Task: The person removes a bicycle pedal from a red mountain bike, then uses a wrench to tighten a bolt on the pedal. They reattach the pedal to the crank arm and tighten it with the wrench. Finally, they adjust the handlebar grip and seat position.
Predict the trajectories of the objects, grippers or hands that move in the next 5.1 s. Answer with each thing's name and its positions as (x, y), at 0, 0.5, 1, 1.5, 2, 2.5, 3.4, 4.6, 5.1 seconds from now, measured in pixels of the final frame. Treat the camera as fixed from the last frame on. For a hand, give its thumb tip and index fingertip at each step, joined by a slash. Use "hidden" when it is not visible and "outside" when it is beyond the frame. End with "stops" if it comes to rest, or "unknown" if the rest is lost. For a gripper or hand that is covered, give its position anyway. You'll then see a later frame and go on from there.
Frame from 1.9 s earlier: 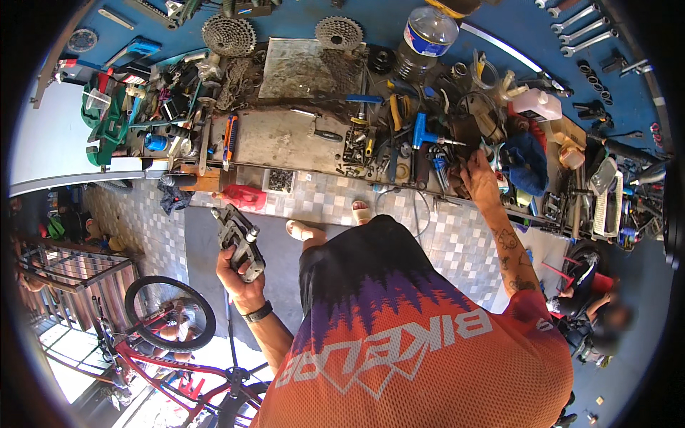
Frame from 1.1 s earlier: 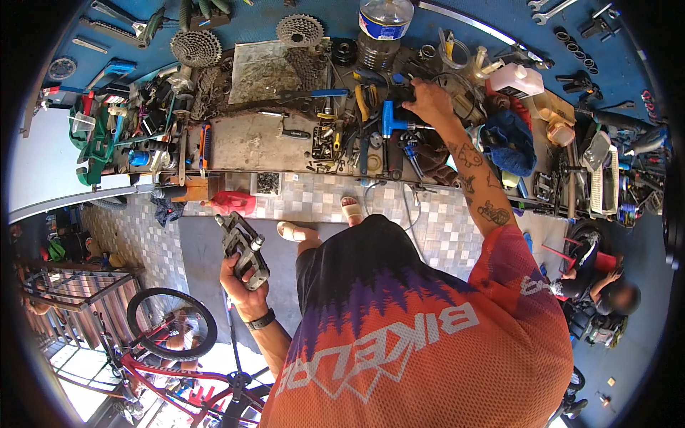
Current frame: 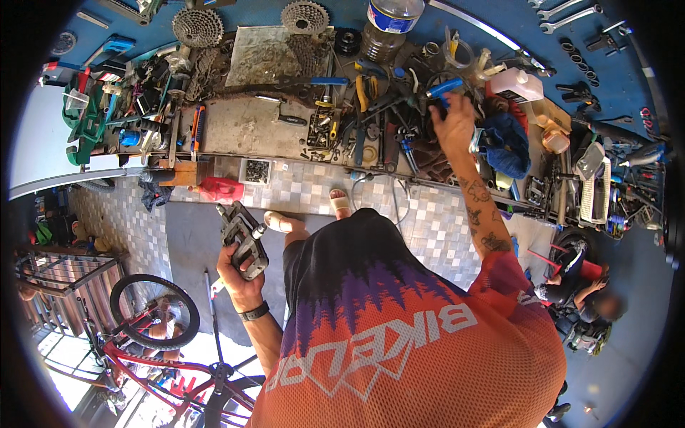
black platform bicycle pedal: (247, 248) (251, 248) (234, 254) (204, 257) (205, 253) (223, 233) (151, 215) (159, 210) (210, 225)
black platform bicycle pedal: (234, 224) (238, 227) (218, 239) (192, 245) (193, 235) (210, 215) (142, 205) (141, 190) (185, 198)
left hand: (232, 244)/(236, 230) (236, 245)/(237, 230) (220, 256)/(221, 242) (193, 260)/(194, 247) (193, 250)/(194, 240) (210, 231)/(214, 218) (149, 220)/(140, 212) (145, 210)/(148, 195) (185, 222)/(190, 199)
right hand: (435, 107)/(445, 96) (401, 103)/(404, 76) outside outside (270, 34)/(283, 25) (386, 90)/(372, 70) outside (181, 188)/(192, 186) (217, 243)/(226, 221)

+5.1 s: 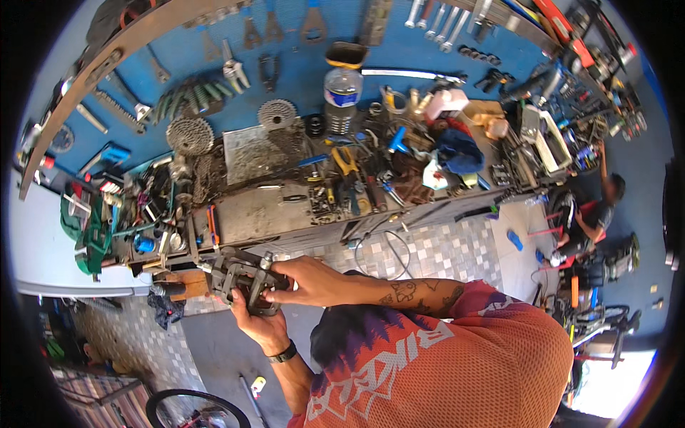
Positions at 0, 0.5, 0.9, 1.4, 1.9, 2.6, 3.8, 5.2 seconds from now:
black platform bicycle pedal: (260, 289) (316, 278) (337, 266) (327, 284) (276, 381) outside outside outside
black platform bicycle pedal: (230, 273) (289, 264) (315, 252) (292, 296) (258, 383) (218, 425) outside outside
silver combination wrench: (448, 24) (448, 24) (432, 27) (363, 175) (258, 395) (163, 397) (157, 417) outside
left hand: (235, 292)/(233, 274) (298, 277)/(286, 266) (324, 266)/(316, 254) (312, 296)/(296, 303) (265, 386)/(260, 373) outside/(220, 427) outside outside
right hand: (273, 299)/(275, 280) (440, 34)/(441, 32) (440, 17)/(449, 18) (364, 178)/(361, 195) (272, 395)/(269, 387) (141, 382)/(158, 387) (137, 403)/(149, 406) outside

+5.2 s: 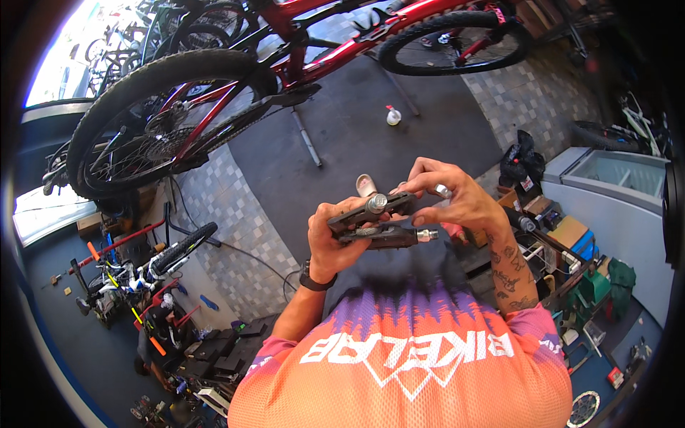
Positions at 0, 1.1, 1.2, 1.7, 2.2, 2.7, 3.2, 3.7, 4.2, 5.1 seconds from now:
black platform bicycle pedal: (371, 212) (322, 139) (318, 137) (302, 131) (293, 128) (294, 127) (294, 126) (297, 137) (297, 128) (293, 135)
black platform bicycle pedal: (387, 236) (314, 177) (317, 174) (291, 158) (282, 157) (283, 157) (283, 155) stops
silver combination wrench: (439, 190) (351, 105) (345, 103) (329, 108) (356, 86) (318, 78) (274, 90) (238, 133) (326, 108) (231, 127)
left hand: (372, 226)/(350, 212) (306, 183)/(308, 179) (307, 180)/(311, 175) (295, 146)/(298, 144) (287, 142)/(293, 139) stops
right hand: (414, 220)/(401, 194) (336, 125)/(344, 126) (329, 124)/(337, 125) (312, 125)/(322, 127) (347, 87)/(352, 93) (318, 79)/(316, 77) (271, 93)/(269, 91) (250, 133)/(252, 122) (326, 97)/(325, 101) (240, 128)/(249, 120)

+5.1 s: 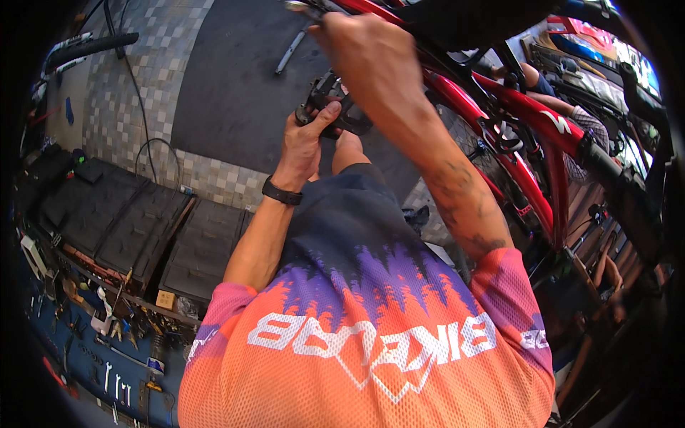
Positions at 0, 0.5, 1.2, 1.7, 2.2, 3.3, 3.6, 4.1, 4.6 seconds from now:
black platform bicycle pedal: (340, 98) (355, 99) stops
silver combination wrench: (314, 14) (411, 100) (411, 119) (414, 102) (388, 91) (419, 114) (382, 91) (412, 105) (399, 101)
left hand: (334, 105)/(336, 99) (334, 105)/(337, 100) (341, 122)/(341, 109) (340, 119)/(343, 110) stops
right hand: (320, 32)/(339, 37) (426, 103)/(415, 98) (430, 120)/(417, 121) (401, 86)/(401, 88) (406, 93)/(396, 93) (420, 106)/(408, 103) (395, 95)/(381, 92) (385, 87)/(395, 77) (416, 100)/(401, 94)

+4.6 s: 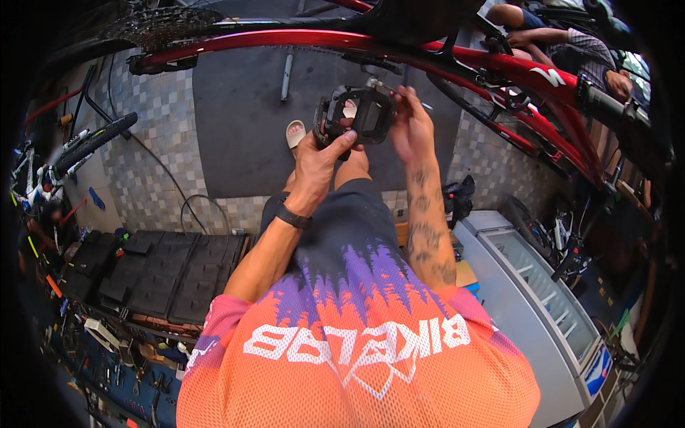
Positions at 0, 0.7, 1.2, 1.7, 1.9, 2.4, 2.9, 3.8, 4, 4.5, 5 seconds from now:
black platform bicycle pedal: (322, 122) (321, 121) (321, 121) (317, 128) (283, 151) (237, 324) hidden hidden hidden hidden hidden
silver combination wrench: (402, 95) (414, 105) (347, 70) hidden hidden hidden hidden (309, 85) (413, 114) (398, 98) (345, 87)
left hand: (351, 133)/(351, 122) (350, 133)/(350, 120) (351, 133)/(351, 123) (343, 140)/(343, 128) (289, 151)/(300, 148) (238, 313)/(243, 315) (265, 350)/(273, 356) (282, 80)/(299, 92) (409, 117)/(402, 105) (317, 85)/(321, 83) (337, 82)/(353, 88)
right hand: (417, 88)/(402, 88) (388, 93)/(394, 90) (351, 86)/(361, 78) (372, 84)/(356, 87) (382, 84)/(366, 79) (390, 58)/(374, 60) (377, 74)/(373, 74) (390, 94)/(388, 109) (438, 136)/(438, 120) (438, 102)/(434, 99) (340, 78)/(328, 84)

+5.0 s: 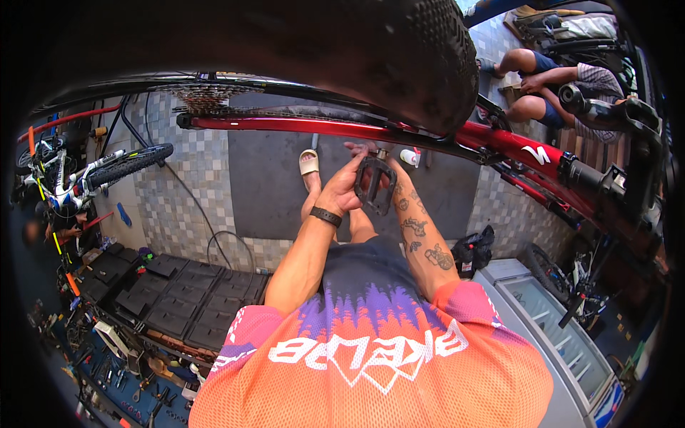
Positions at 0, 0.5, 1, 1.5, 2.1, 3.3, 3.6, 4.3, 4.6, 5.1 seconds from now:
black platform bicycle pedal: (375, 184) (375, 184) (375, 184) (375, 184) (375, 184) (375, 184) (375, 184) (379, 181) (368, 175) (328, 155)
silver combination wrench: (369, 151) (410, 181) (396, 188) (381, 194) (363, 152) (356, 146) (332, 156) (421, 164) (398, 156) hidden
left hand: (362, 148)/(376, 153) (395, 169)/(392, 164) (355, 148)/(366, 155) (386, 164)/(381, 156) (343, 145)/(356, 158) (330, 142)/(342, 147) (306, 158)/(303, 153) (388, 187)/(355, 147) (391, 184)/(340, 143) (345, 163)/(308, 137)
right hand: (365, 141)/(354, 146) (425, 189)/(426, 181) (371, 140)/(353, 150) (416, 169)/(412, 170) (367, 146)/(355, 151) (358, 139)/(350, 146) (385, 158)/(377, 173) (451, 178)/(451, 170) (410, 164)/(420, 166) (371, 150)/(385, 151)

